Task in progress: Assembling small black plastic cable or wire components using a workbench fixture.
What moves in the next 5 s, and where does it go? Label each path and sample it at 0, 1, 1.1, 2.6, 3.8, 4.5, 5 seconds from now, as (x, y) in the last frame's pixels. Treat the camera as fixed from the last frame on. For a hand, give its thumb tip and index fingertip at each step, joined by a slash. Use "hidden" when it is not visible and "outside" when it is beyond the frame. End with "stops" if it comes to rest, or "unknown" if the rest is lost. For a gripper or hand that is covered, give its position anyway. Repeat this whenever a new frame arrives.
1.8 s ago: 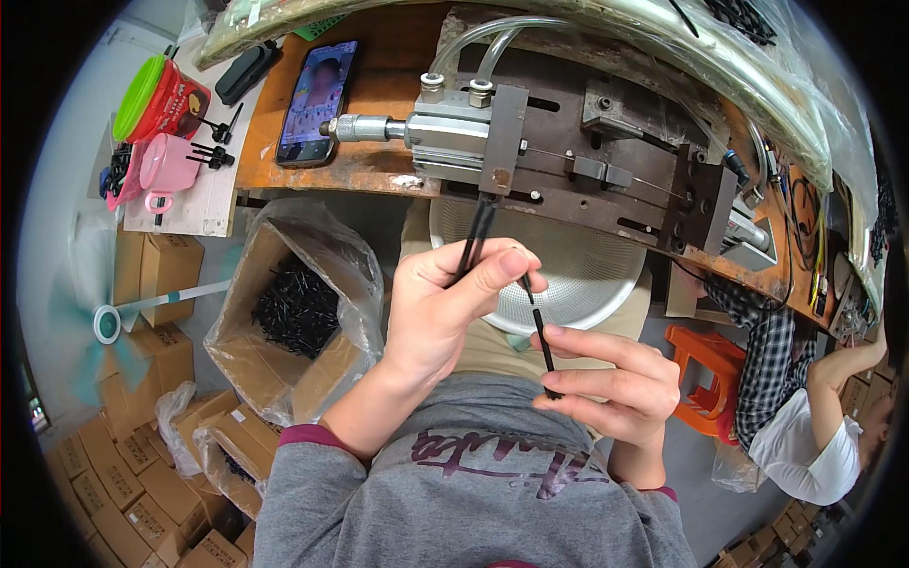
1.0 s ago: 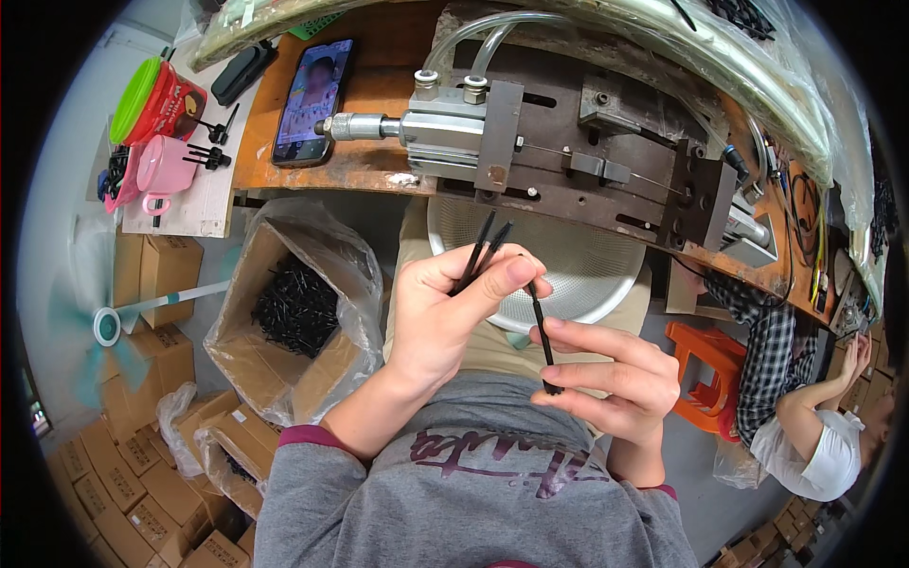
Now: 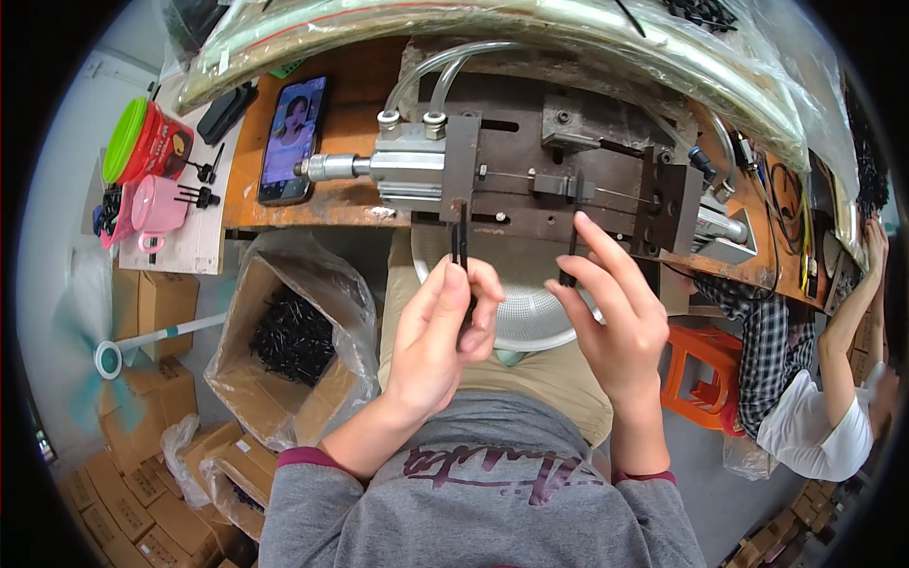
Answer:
black plastic stem with knob: (574, 234) (567, 196) (565, 200) hidden hidden hidden hidden
black plastic stem with knob: (463, 239) (471, 234) (476, 235) (536, 360) (526, 351) (529, 348) (571, 282)
black plastic stem with knob: (454, 248) (444, 259) (450, 259) (456, 291) (455, 284) (468, 300) (490, 271)
left hand: (456, 269)/(495, 292) (468, 266)/(500, 270) (472, 267)/(505, 269) (509, 286)/(523, 290) (510, 284)/(525, 288) (522, 293)/(532, 294) (530, 300)/(535, 287)
right hand: (556, 288)/(573, 265) (558, 281)/(563, 259) (544, 323)/(550, 299) (526, 433)/(540, 401) (520, 418)/(530, 388) (521, 408)/(532, 378) (549, 347)/(569, 318)

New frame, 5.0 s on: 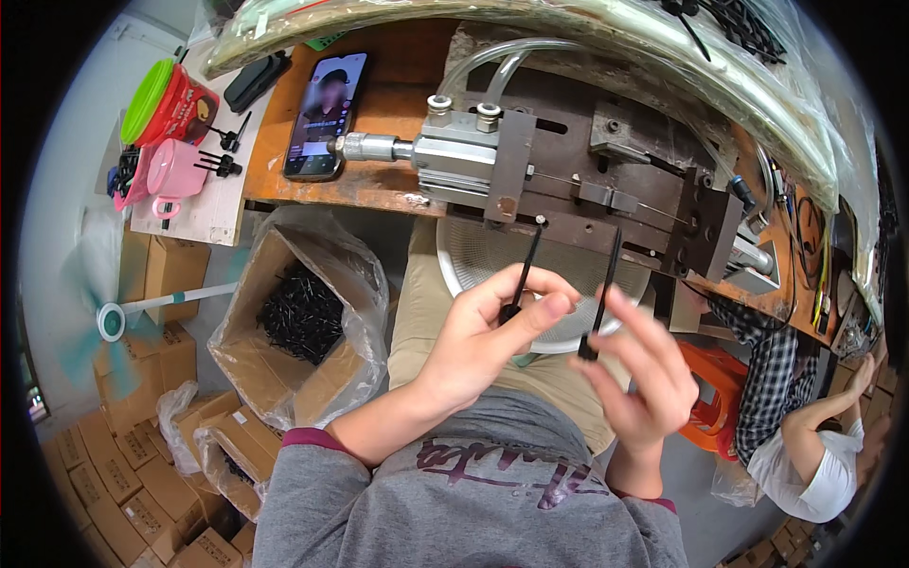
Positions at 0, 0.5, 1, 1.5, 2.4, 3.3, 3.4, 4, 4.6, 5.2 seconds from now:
black plastic stem with knob: (604, 294) (603, 210) (605, 203) hidden hidden hidden hidden hidden hidden hidden
black plastic stem with knob: (524, 274) (546, 262) (560, 280) (599, 322) (584, 342) (586, 347) (581, 344) (566, 322) (606, 339) (607, 339)
left hand: (562, 308)/(567, 295) (543, 336)/(544, 231) (549, 377)/(559, 323) (563, 402)/(580, 365) (542, 393)/(547, 368) (584, 360)/(589, 341) (581, 356)/(587, 338) (577, 379)/(587, 336) (564, 413)/(582, 381) (562, 407)/(583, 376)
right hand: (574, 357)/(599, 330) (594, 268)/(604, 253) (594, 273)/(603, 253) (645, 279)/(616, 262) (632, 300)/(617, 296) (603, 341)/(602, 327) (596, 341)/(598, 325) (652, 319)/(650, 310) (660, 276)/(633, 285) (653, 283)/(627, 288)

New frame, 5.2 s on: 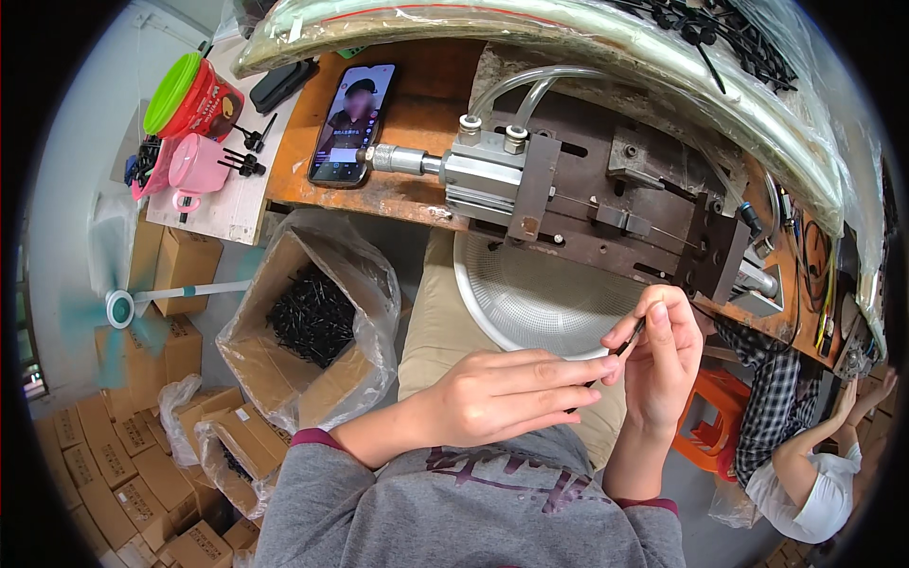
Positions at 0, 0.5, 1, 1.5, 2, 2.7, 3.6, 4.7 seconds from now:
black plastic stem with knob: (616, 355) (612, 354) (614, 355) (603, 360) (605, 356) (615, 257) (619, 219) (578, 337)
left hand: (571, 419)/(592, 389) (567, 421)/(582, 394) (566, 418)/(590, 388) (560, 417)/(575, 393) (563, 418)/(578, 391) (593, 342)/(603, 312) (601, 289)/(608, 271) (564, 383)/(570, 364)
right hand: (662, 303)/(638, 308) (653, 312)/(631, 314) (655, 315)/(631, 316) (640, 321)/(623, 322) (636, 322)/(622, 321) (621, 331)/(616, 317) (661, 302)/(660, 292) (683, 29)/(668, 10)

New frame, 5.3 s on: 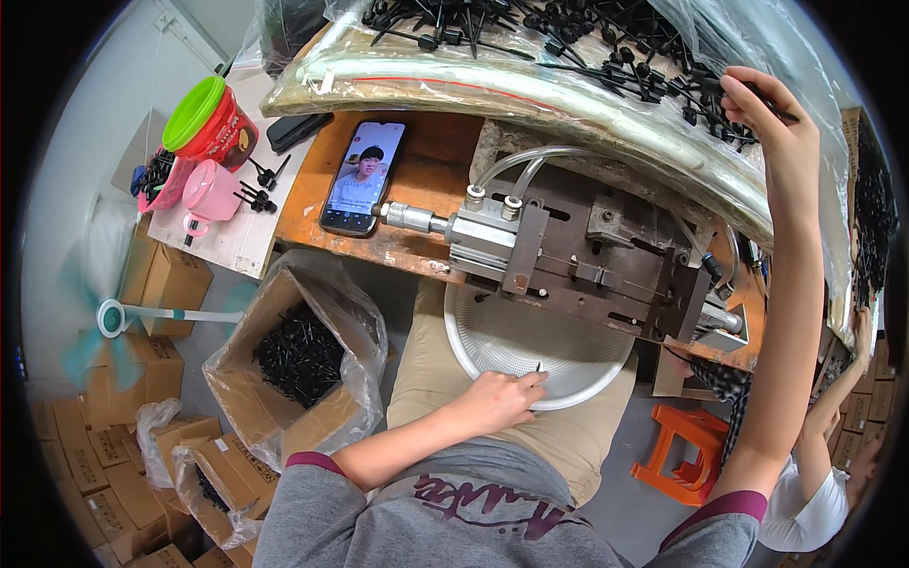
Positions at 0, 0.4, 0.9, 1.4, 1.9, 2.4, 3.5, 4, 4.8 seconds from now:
black plastic stem with knob: hidden (705, 176) (591, 383) (579, 331) (598, 283) (600, 273) hidden hidden hidden
black plastic stem with knob: hidden (711, 180) (602, 394) (649, 347) (647, 351) (645, 348) (624, 385) (606, 312) (599, 273)
black plastic stem with knob: hidden (722, 183) (642, 378) (681, 360) (689, 384) (687, 385) (654, 404) (688, 335) (671, 358)
left hand: (531, 415)/(537, 394) (565, 387)/(575, 320) (552, 428)/(574, 372) (557, 405)/(566, 361) (576, 348)/(579, 325) (580, 336)/(585, 317) (593, 433)/(619, 410) (578, 381)/(590, 352) (577, 334)/(585, 318)
right hand: (732, 85)/(728, 74) (755, 196)/(741, 165) (644, 369)/(636, 353) (701, 357)/(693, 340) (689, 380)/(692, 357) (685, 380)/(691, 360) (649, 388)/(649, 375) (711, 389)/(701, 348) (625, 399)/(662, 374)

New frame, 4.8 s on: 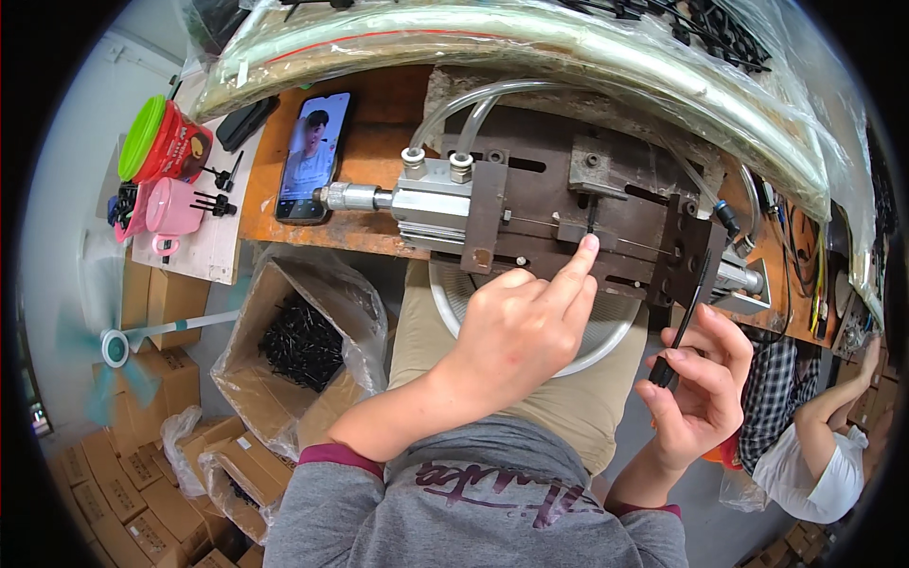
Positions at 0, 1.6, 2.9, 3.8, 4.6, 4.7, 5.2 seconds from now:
black plastic stem with knob: (591, 231) (537, 345) hidden hidden hidden hidden hidden
black plastic stem with knob: (683, 327) (588, 240) (530, 335) (546, 314) stops
left hand: (570, 306)/(577, 288) (518, 391)/(523, 372) (498, 384)/(509, 355) (503, 368)/(506, 363) (500, 368)/(500, 365) (503, 370)/(501, 367) (505, 381)/(502, 369)
right hand: (629, 384)/(672, 357) (581, 311)/(585, 295) (534, 384)/(538, 364) (548, 382)/(541, 366) (538, 384)/(531, 362) stops

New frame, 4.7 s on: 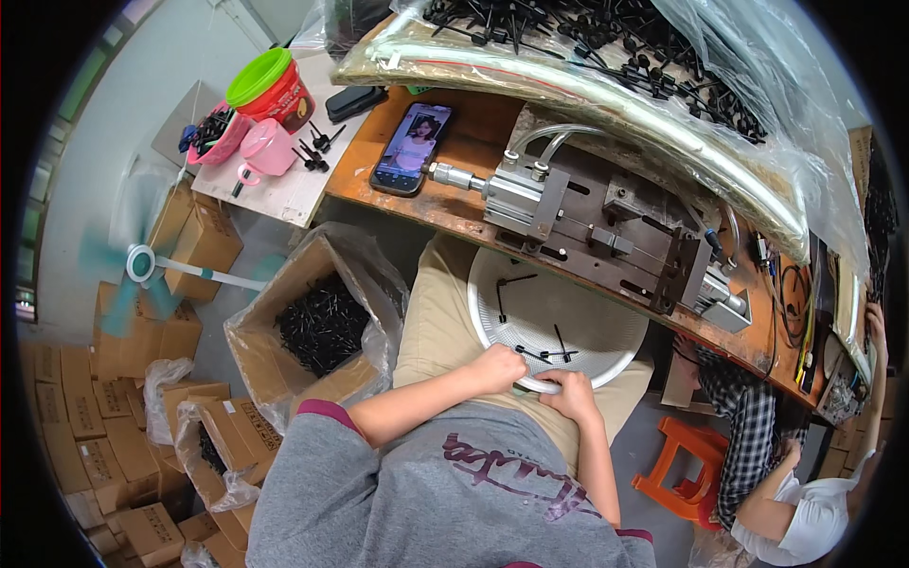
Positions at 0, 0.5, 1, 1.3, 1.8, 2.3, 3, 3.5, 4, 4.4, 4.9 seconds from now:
white mesh basket: (554, 319) (550, 318) (550, 318) (550, 318) (554, 318) (551, 320) (550, 320) (549, 321) (549, 321) (550, 320) (551, 287)
left hand: (513, 377)/(512, 375) (513, 388)/(513, 376) (522, 376)/(514, 369) (418, 406)/(388, 404) (592, 342)/(571, 361) (373, 559)/(339, 538) (420, 533)/(488, 539) (409, 560)/(434, 544) (393, 560)/(460, 547) (390, 522)/(454, 523) (537, 423)/(566, 433)
right hand: (543, 397)/(540, 378) (540, 397)/(536, 378) (536, 394)/(533, 375) (537, 392)/(534, 374) (535, 393)/(532, 375) (531, 395)/(530, 375) (529, 392)/(532, 374) (528, 391)/(533, 372) (527, 391)/(534, 372) (528, 391)/(535, 372) (493, 454)/(481, 434)

